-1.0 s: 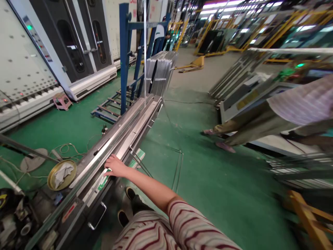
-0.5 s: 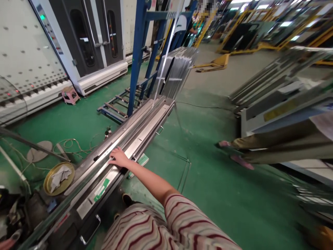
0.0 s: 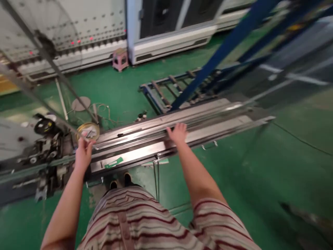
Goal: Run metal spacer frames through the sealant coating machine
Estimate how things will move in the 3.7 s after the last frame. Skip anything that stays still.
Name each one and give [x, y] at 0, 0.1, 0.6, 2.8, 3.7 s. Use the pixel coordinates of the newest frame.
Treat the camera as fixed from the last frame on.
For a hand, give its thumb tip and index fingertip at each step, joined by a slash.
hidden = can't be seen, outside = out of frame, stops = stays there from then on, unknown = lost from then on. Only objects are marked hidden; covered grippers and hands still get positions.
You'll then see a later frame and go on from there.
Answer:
rectangular metal spacer frame: [156, 133] [146, 135] [132, 140] [68, 160] outside
left hand: [92, 144]/[85, 135] [96, 141]/[91, 132] [77, 150]/[74, 142] unknown
right hand: [167, 127]/[177, 123] [169, 126]/[179, 123] [155, 133]/[162, 132] [67, 154]/[66, 157] outside

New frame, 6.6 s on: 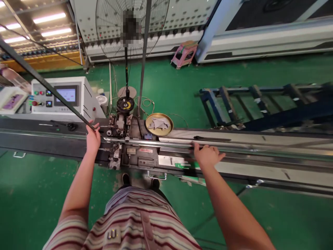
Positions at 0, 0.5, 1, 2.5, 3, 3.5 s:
rectangular metal spacer frame: [164, 144] [187, 140] [151, 142] [158, 146] outside outside
right hand: [198, 144]/[205, 148] [225, 140]/[246, 139] [157, 134]/[156, 137] [193, 127]/[190, 121] unknown

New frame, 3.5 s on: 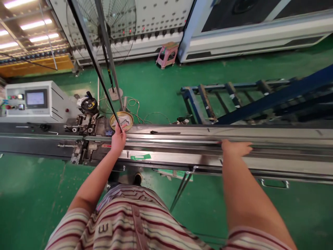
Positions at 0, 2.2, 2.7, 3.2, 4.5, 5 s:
rectangular metal spacer frame: [174, 141] [114, 135] [77, 138] [48, 137] [182, 141] [171, 138]
left hand: [124, 131]/[117, 119] [45, 156]/[40, 153] [34, 168]/[32, 166] [18, 171]/[17, 169] [114, 131]/[102, 121] [119, 129]/[111, 118]

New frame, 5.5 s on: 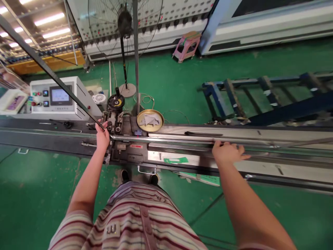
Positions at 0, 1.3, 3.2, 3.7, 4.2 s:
rectangular metal spacer frame: [164, 140] [127, 139] outside outside outside
left hand: [108, 130]/[100, 120] [67, 154]/[56, 152] unknown
right hand: [219, 142]/[221, 142] [130, 130]/[129, 133] unknown

